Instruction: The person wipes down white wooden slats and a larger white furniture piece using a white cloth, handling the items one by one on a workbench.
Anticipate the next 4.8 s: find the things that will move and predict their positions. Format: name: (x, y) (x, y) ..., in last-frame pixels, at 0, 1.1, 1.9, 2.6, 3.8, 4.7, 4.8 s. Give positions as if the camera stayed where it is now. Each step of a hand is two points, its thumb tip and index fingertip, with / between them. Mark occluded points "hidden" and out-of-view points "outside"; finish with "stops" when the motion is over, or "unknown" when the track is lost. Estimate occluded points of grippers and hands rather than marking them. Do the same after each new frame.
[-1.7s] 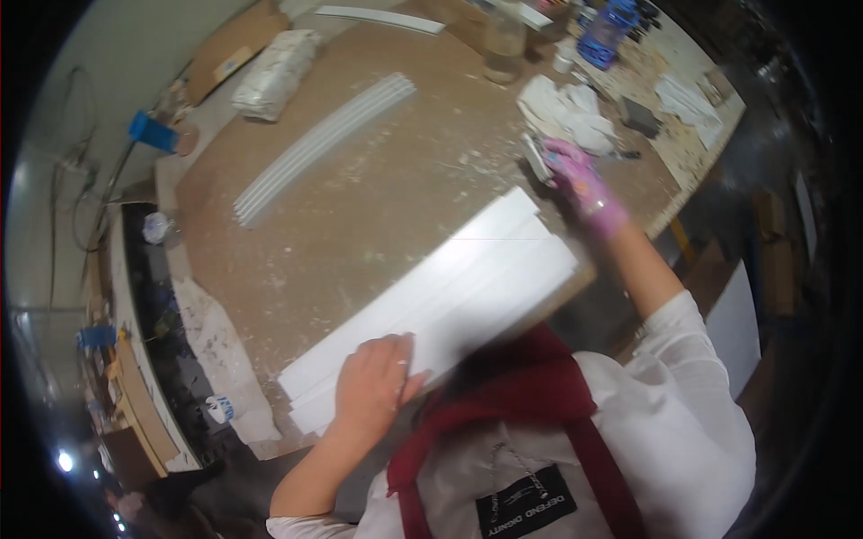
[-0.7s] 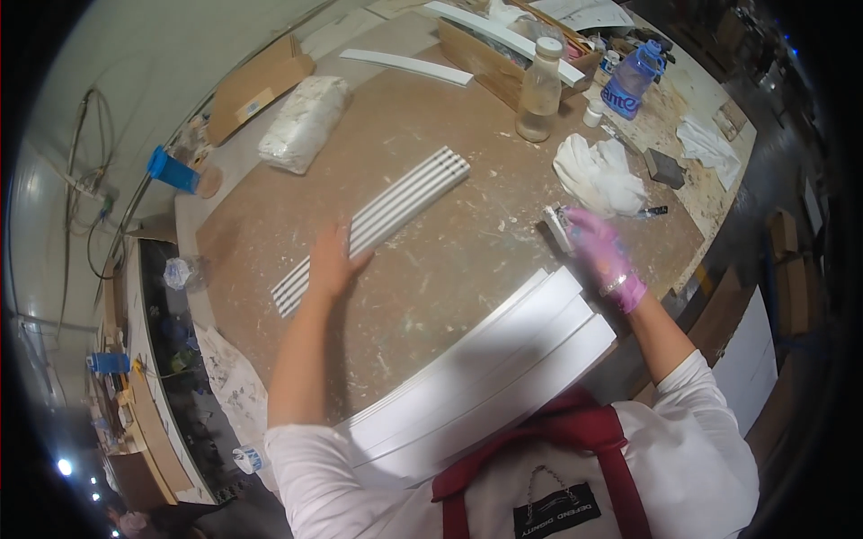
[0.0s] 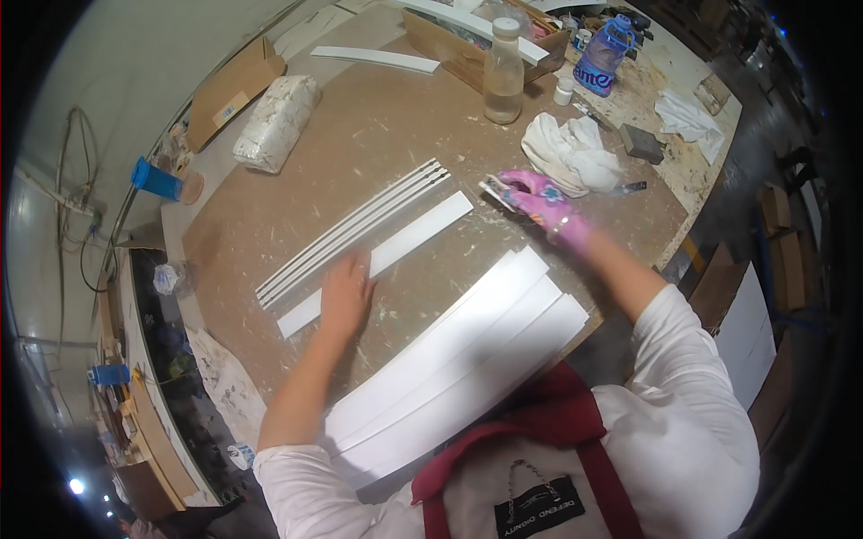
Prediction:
small sanding block: (499, 194) (334, 256) (263, 308) (291, 256) (560, 205) (536, 188) (534, 192)
white wooden slat: (374, 261) (385, 273) (383, 272) (390, 266) (404, 329) (436, 335) (436, 335)
left hand: (375, 284)/(368, 257) (392, 271)/(391, 254) (385, 247)/(384, 230) (390, 261)/(388, 251) (390, 374)/(373, 335) (361, 282)/(338, 246) (366, 278)/(346, 245)
right hand: (508, 196)/(503, 178) (354, 267)/(333, 249) (276, 307)/(260, 304) (303, 268)/(292, 246) (574, 207)/(565, 185) (551, 193)/(543, 174) (549, 193)/(543, 177)

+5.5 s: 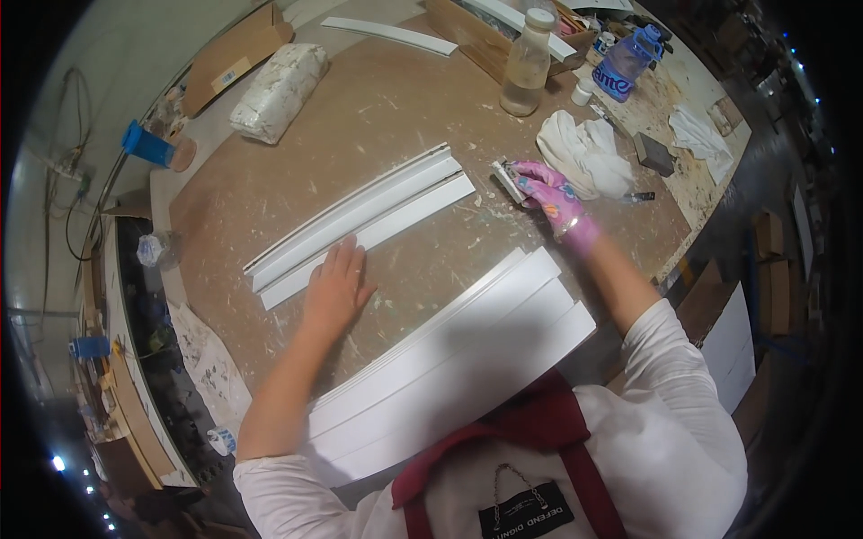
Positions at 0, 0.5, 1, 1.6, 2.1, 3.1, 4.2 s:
small sanding block: (508, 182) (507, 183) (484, 175) (477, 176) (339, 238) (263, 270) (494, 188)
white wooden slat: (367, 237) (368, 235) (369, 235) (379, 235) (386, 262) (379, 237) (380, 256)
left hand: (368, 285)/(356, 246) (348, 226)/(332, 201) (375, 249)/(369, 223) (380, 252)/(374, 225) (399, 258)/(396, 239) (403, 236)/(397, 220) (388, 271)/(382, 242)
right hand: (519, 181)/(513, 168) (519, 180)/(512, 168) (498, 180)/(494, 161) (488, 186)/(487, 166) (355, 248)/(334, 227) (273, 275)/(259, 258) (503, 193)/(497, 178)

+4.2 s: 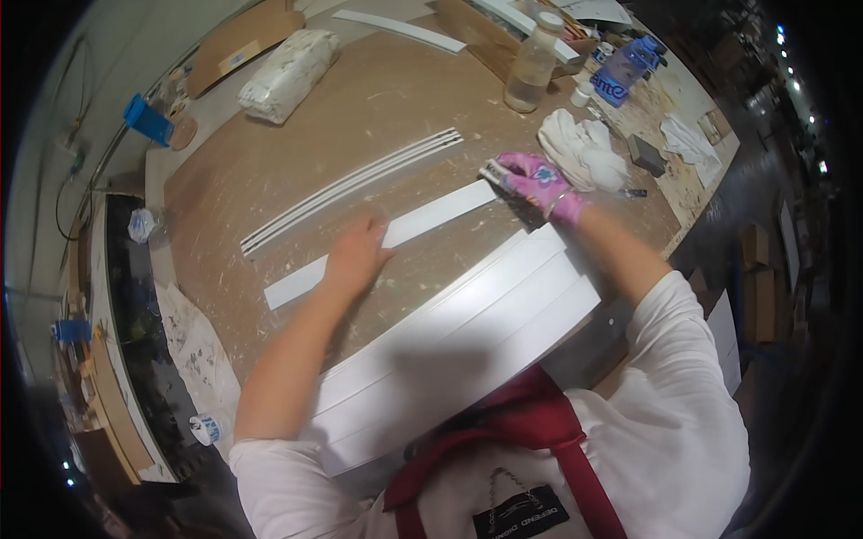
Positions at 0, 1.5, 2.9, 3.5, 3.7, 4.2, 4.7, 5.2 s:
small sanding block: (496, 177) (550, 179) (276, 278) (272, 239) (450, 117) (490, 196) (268, 287) (245, 266)
white wooden slat: (382, 237) (436, 304) hidden hidden hidden hidden hidden hidden
white wooden slat: (348, 190) (349, 186) (377, 257) (366, 252) (370, 232) (371, 239) (376, 251) (367, 250)
left hand: (389, 253)/(385, 224) (364, 218)/(357, 179) (391, 239)/(386, 219) (370, 235)/(373, 225) (368, 232)/(365, 218) (380, 253)/(374, 227) (396, 233)/(398, 218) (391, 226)/(390, 208)
right hand: (505, 180)/(499, 167) (560, 181)/(555, 165) (290, 278)/(274, 268) (289, 233)/(272, 215) (463, 125)/(453, 113) (505, 202)/(498, 182) (286, 275)/(273, 275) (265, 252)/(253, 247)

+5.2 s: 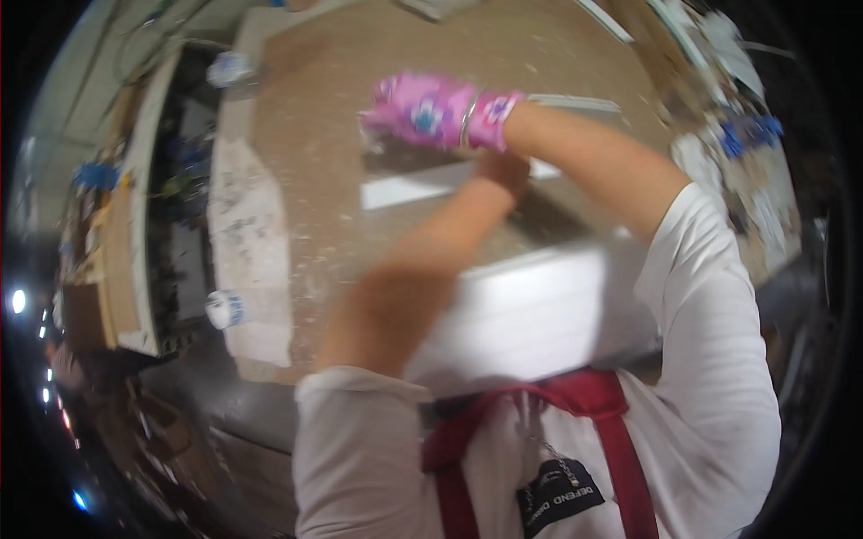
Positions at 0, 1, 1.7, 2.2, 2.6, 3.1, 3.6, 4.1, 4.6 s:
small sanding block: (374, 132) (682, 177) (621, 172) (380, 167) (379, 148) hidden hidden hidden (398, 129)
white wooden slat: (479, 177) (549, 258) hidden hidden hidden hidden hidden hidden hidden
white wooden slat: (515, 101) (521, 99) (500, 131) (516, 170) (513, 169) (520, 169) (513, 169) (505, 169) (511, 164)
left hand: (527, 165)/(529, 147) (532, 148)/(532, 104) (496, 148)/(503, 122) (547, 173)/(549, 163) (554, 163)/(557, 152) (562, 164)/(566, 152) stops
right hand: (407, 127)/(391, 117) (690, 183)/(684, 171) (632, 176)/(628, 158) (400, 161)/(389, 157) (399, 144)/(387, 143) (404, 133)/(391, 132) (391, 155)/(390, 146) (395, 137)/(394, 130) (416, 126)/(402, 125)

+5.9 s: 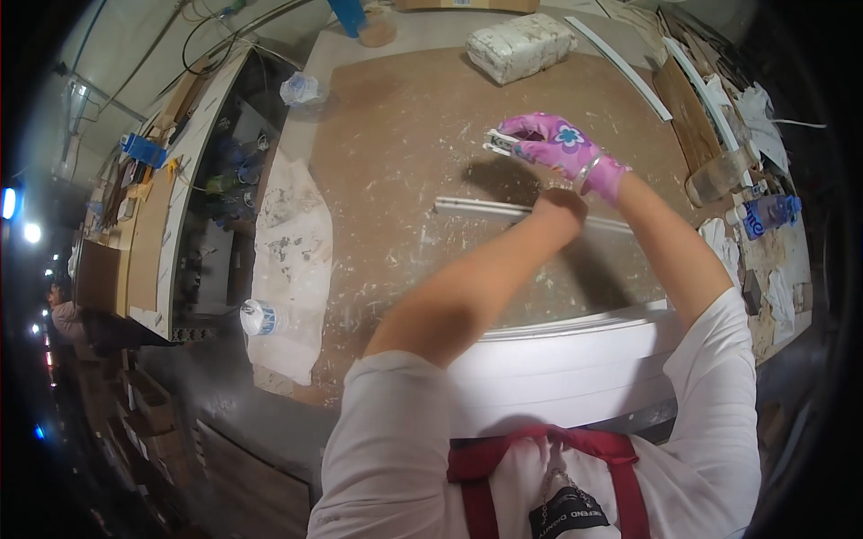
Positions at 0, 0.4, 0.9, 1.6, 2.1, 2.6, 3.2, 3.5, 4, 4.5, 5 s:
small sanding block: (503, 143) (438, 189) (595, 137) (680, 279) (749, 312) (688, 257) (291, 271) (289, 285) hidden hidden hidden
white wooden slat: (553, 214) (554, 212) (560, 209) (562, 216) (639, 330) (552, 349) hidden hidden hidden hidden hidden
stack of white slats: (560, 377) (560, 377) (560, 377) (560, 377) (560, 377) (560, 377) (560, 377) (560, 377) (569, 358) (577, 343) (548, 340)
left hand: (570, 216)/(569, 212) (578, 222)/(583, 204) (555, 218)/(562, 206) (544, 228)/(561, 204) (573, 362)/(610, 325) (572, 417)/(590, 364) (483, 435)/(475, 405) (305, 371)/(331, 338) (365, 345)/(382, 309) unknown
right hand: (520, 149)/(504, 136) (448, 188)/(444, 179) (604, 149)/(594, 121) (674, 279)/(670, 265) (749, 315)/(749, 297) (701, 235)/(687, 199) (305, 269)/(301, 253) (378, 269)/(365, 234) (702, 338)/(701, 294) (684, 308)/(674, 286) (684, 322)/(695, 291)

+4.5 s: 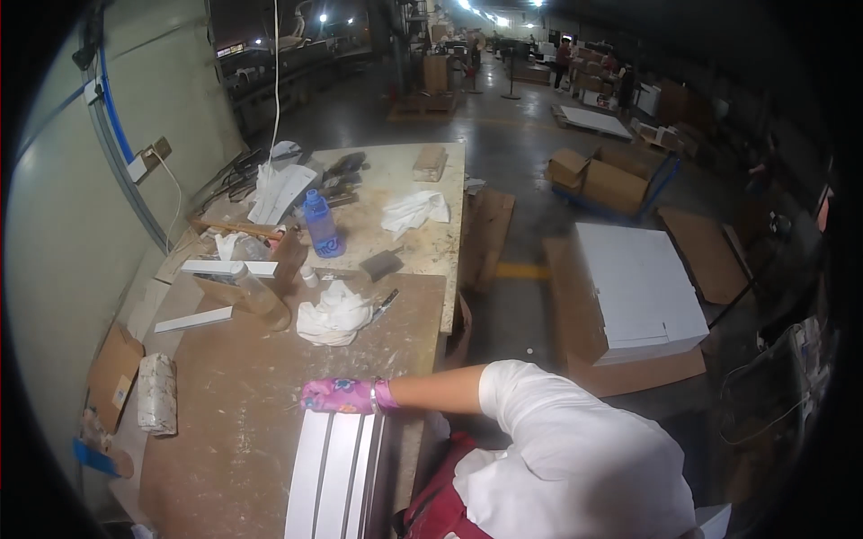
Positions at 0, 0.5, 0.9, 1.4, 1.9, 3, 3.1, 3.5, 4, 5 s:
stack of white slats: (332, 492) (338, 503) (343, 506) (340, 506) (351, 501) (236, 466) stops
crumpled white cloth: (333, 314) (333, 314) (333, 314) (333, 314) (333, 314) (333, 314) (324, 318) (303, 305) (317, 377) (331, 352)
right hand: (312, 407)/(304, 402) (343, 390)/(316, 378) (330, 394)/(330, 412) (412, 443)/(407, 454) outside/(410, 538) (328, 320)/(325, 307) (335, 311)/(334, 290) (325, 287)/(317, 284) (376, 311)/(365, 299) (298, 262)/(294, 267)

